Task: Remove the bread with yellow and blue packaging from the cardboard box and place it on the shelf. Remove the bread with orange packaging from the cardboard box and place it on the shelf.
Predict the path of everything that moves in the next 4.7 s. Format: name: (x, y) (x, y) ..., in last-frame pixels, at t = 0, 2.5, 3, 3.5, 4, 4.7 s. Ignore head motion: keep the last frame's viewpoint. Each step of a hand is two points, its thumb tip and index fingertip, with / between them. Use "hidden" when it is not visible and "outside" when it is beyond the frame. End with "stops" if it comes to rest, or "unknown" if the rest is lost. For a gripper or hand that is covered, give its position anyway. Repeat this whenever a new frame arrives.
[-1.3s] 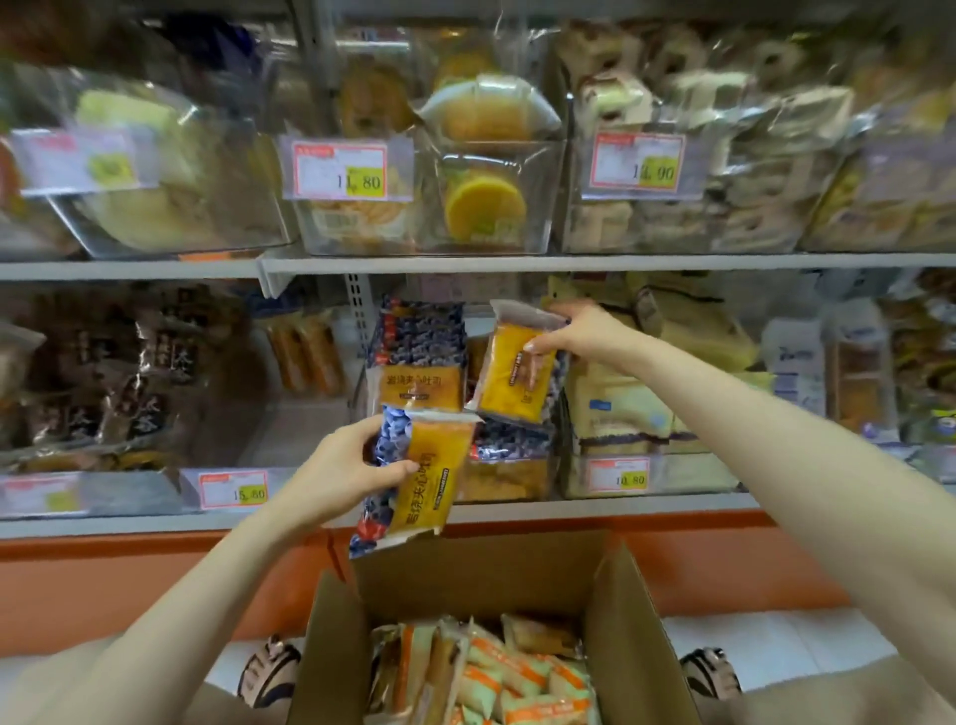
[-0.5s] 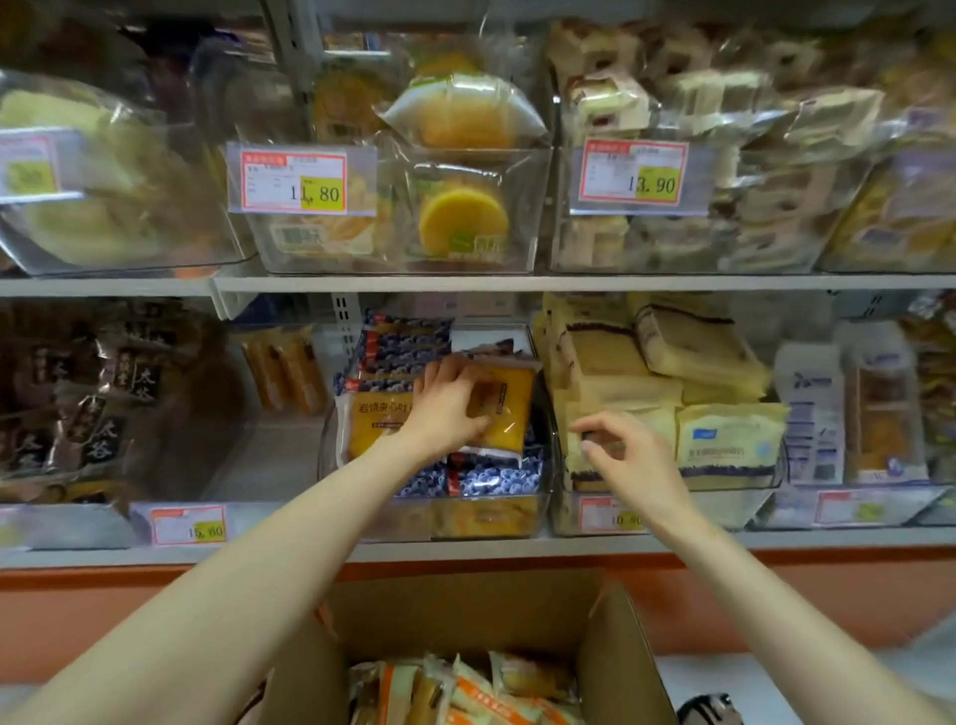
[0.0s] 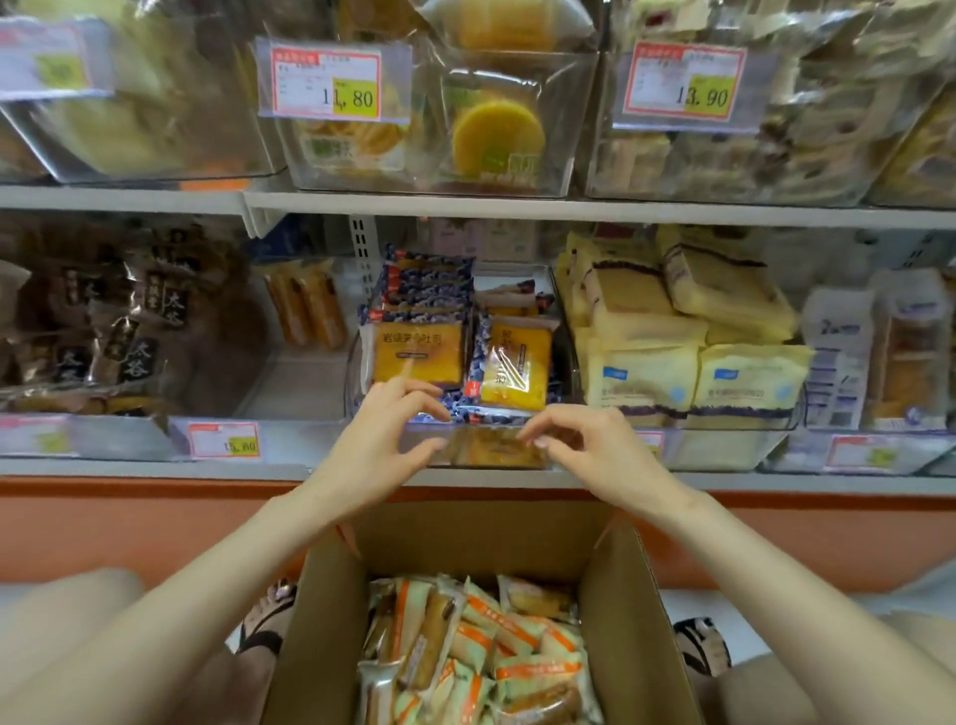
orange-striped bread packet: hidden outside (307, 552) (248, 328) (291, 316) (330, 327)
orange-striped bread packet: (538, 703) (476, 712) (368, 550) (218, 330) (284, 306) (322, 309)
left hand: (443, 438)/(448, 418) outside/(345, 723) (294, 572)/(309, 509) (238, 341)/(217, 279) (277, 316)/(261, 272) (322, 330)/(318, 310)
right hand: (533, 436)/(515, 437) (458, 712)/(422, 705) (367, 574)/(335, 525) (252, 336)/(230, 286) (296, 308)/(276, 277) (347, 295)/(340, 295)

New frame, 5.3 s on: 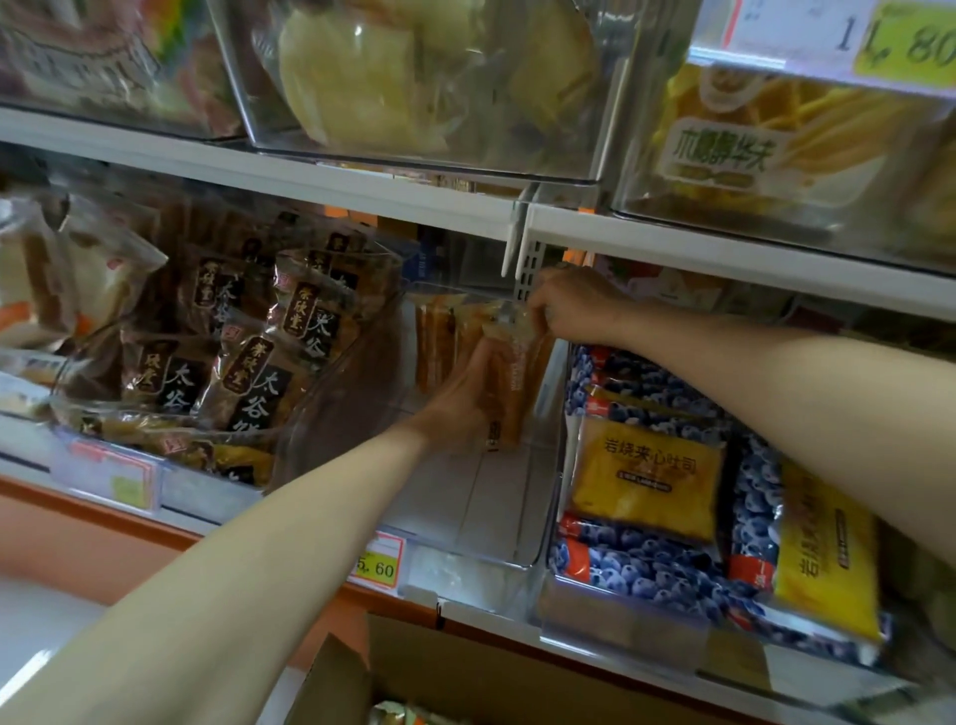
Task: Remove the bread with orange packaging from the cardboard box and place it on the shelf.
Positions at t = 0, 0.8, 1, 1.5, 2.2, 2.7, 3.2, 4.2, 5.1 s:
orange-striped bread packet: (503, 381) (520, 384) (521, 383) (523, 396) stops
orange-striped bread packet: hidden hidden hidden outside outside outside outside (407, 437) (433, 360)
orange-striped bread packet: outside outside outside outside outside outside outside (525, 444) (477, 372)
left hand: (488, 404)/(507, 344) (498, 426)/(523, 376) (495, 429)/(507, 377) outside outside outside outside (420, 452)/(454, 396) (435, 423)/(436, 371)
right hand: (549, 319)/(536, 331) (536, 324)/(532, 327) (527, 324)/(512, 329) outside outside outside outside (490, 456)/(474, 385) (483, 359)/(462, 346)

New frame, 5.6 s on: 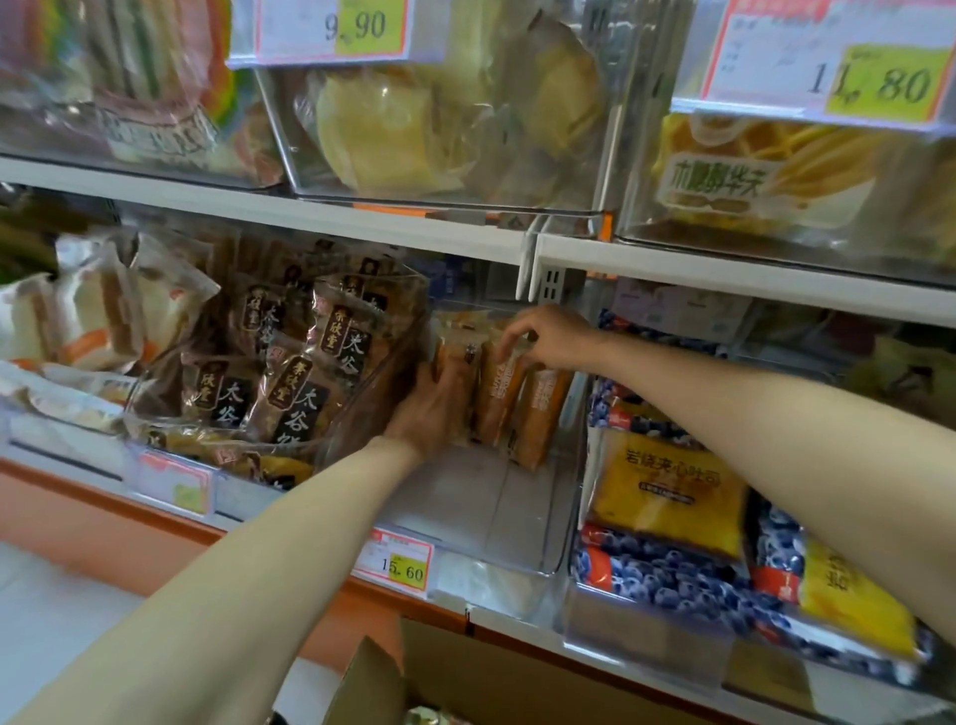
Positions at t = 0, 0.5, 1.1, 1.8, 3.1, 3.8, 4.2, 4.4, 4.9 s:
orange-striped bread packet: hidden hidden outside outside outside (433, 608) (425, 441) (425, 433) (432, 415)
orange-striped bread packet: outside outside outside outside outside (565, 526) (495, 429) (485, 426) (488, 416)
left hand: (461, 386)/(452, 345) (460, 431)/(448, 380) (462, 598)/(483, 545) outside outside (462, 514)/(441, 410) (461, 418)/(447, 359) (455, 418)/(447, 367) (432, 429)/(443, 381)
right hand: (517, 367)/(493, 361) (518, 365)/(490, 372) (550, 621)/(508, 582) outside outside (555, 566)/(538, 513) (489, 416)/(456, 402) (480, 406)/(453, 398) (488, 414)/(480, 403)

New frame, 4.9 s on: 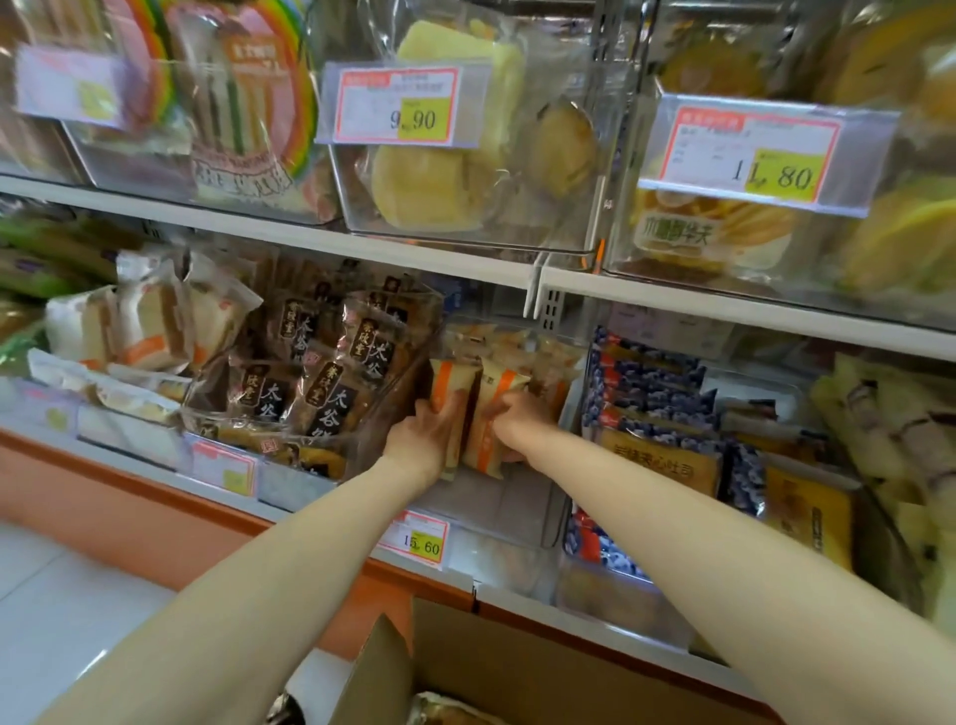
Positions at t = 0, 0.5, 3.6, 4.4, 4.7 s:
orange-striped bread packet: hidden hidden outside (539, 443) (537, 438)
orange-striped bread packet: hidden hidden outside (630, 508) (620, 477)
left hand: (445, 428)/(455, 386) (440, 432)/(450, 390) outside (546, 454)/(557, 410) (530, 480)/(544, 443)
right hand: (495, 416)/(488, 406) (494, 414)/(477, 409) outside (631, 512)/(626, 441) (621, 480)/(627, 412)

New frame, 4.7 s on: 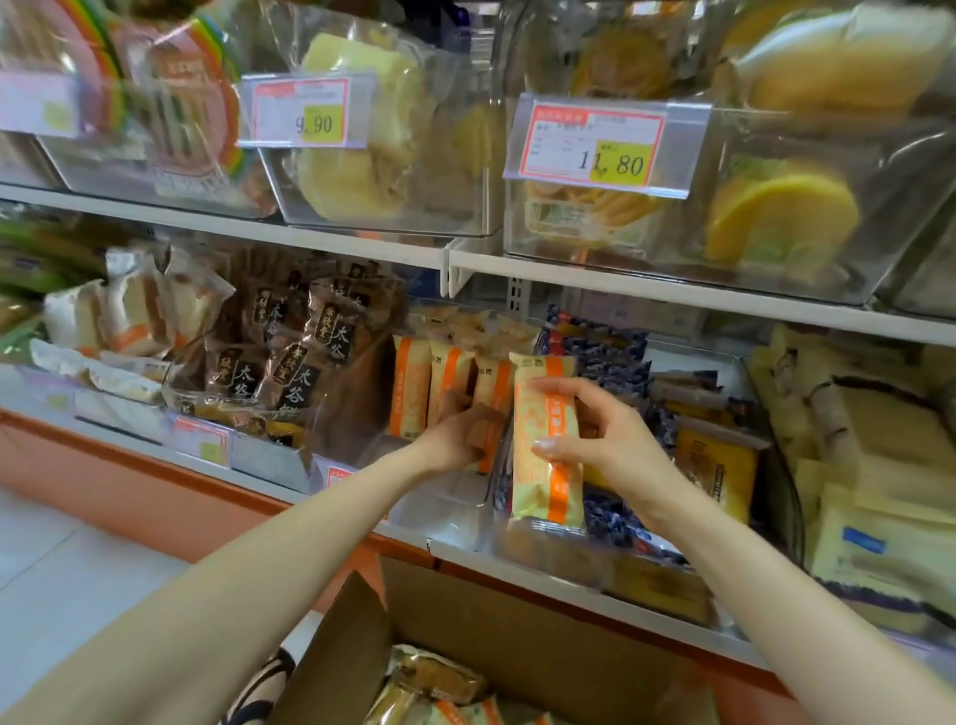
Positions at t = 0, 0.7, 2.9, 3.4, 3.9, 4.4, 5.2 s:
orange-striped bread packet: (545, 441) (508, 421) (397, 395) stops
orange-striped bread packet: outside outside outside outside outside outside (379, 549)
orange-striped bread packet: hidden hidden outside outside outside outside (474, 577)
left hand: (482, 449)/(497, 416) (454, 444)/(462, 414) (385, 566)/(393, 556) outside outside outside (410, 569)/(416, 541)
right hand: (532, 441)/(534, 380) (495, 424)/(500, 366) (445, 606)/(421, 600) outside outside outside (451, 543)/(465, 511)

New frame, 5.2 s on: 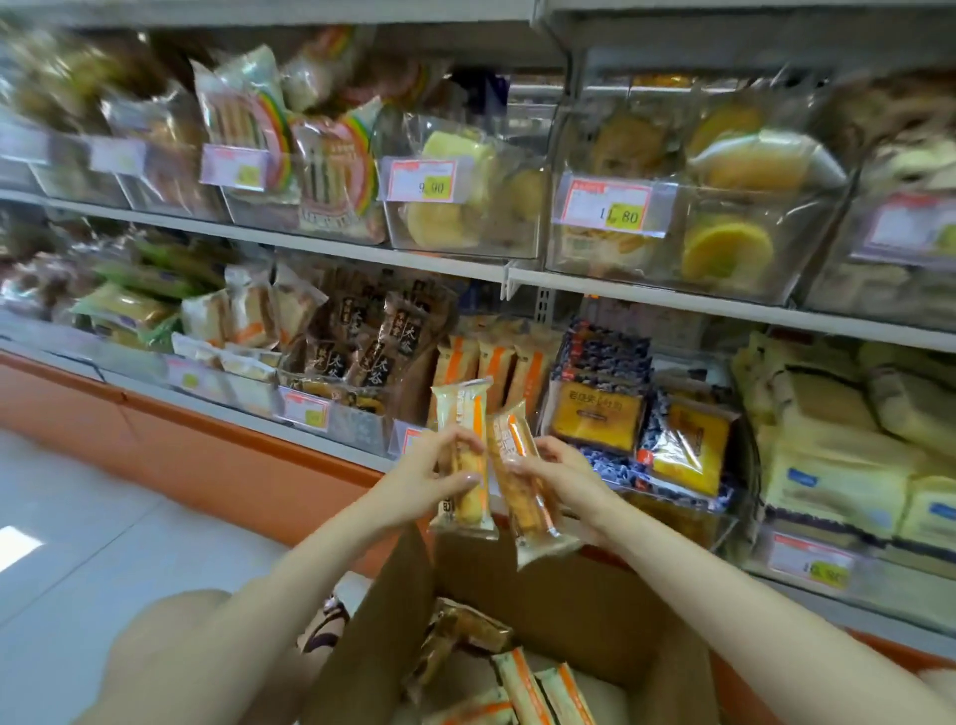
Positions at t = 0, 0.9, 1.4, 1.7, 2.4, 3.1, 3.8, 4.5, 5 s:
orange-striped bread packet: (465, 456) (442, 391) (451, 386) (443, 391) (444, 392) stops
orange-striped bread packet: (524, 483) (480, 400) (493, 400) (483, 391) (483, 385) (481, 395) stops
orange-striped bread packet: (462, 714) (462, 714) (462, 714) (462, 714) (462, 714) (462, 714) (475, 708) outside (465, 676)
orange-striped bread packet: (568, 697) (568, 697) (568, 697) (568, 697) (568, 697) (568, 697) (575, 701) (565, 711) (552, 662)
left hand: (482, 474)/(487, 455) (448, 412)/(455, 392) (453, 409)/(458, 391) (452, 413)/(457, 393) (453, 418)/(458, 399) (450, 503)/(455, 472) (462, 713)/(479, 688) outside/(494, 702) (478, 678)/(501, 649)
right hand: (506, 465)/(513, 450) (470, 385)/(494, 365) (473, 392)/(505, 399) (471, 392)/(491, 392) (469, 418)/(461, 403) (500, 550)/(482, 505) (574, 703)/(558, 675) outside/(541, 701) (543, 680)/(524, 651)

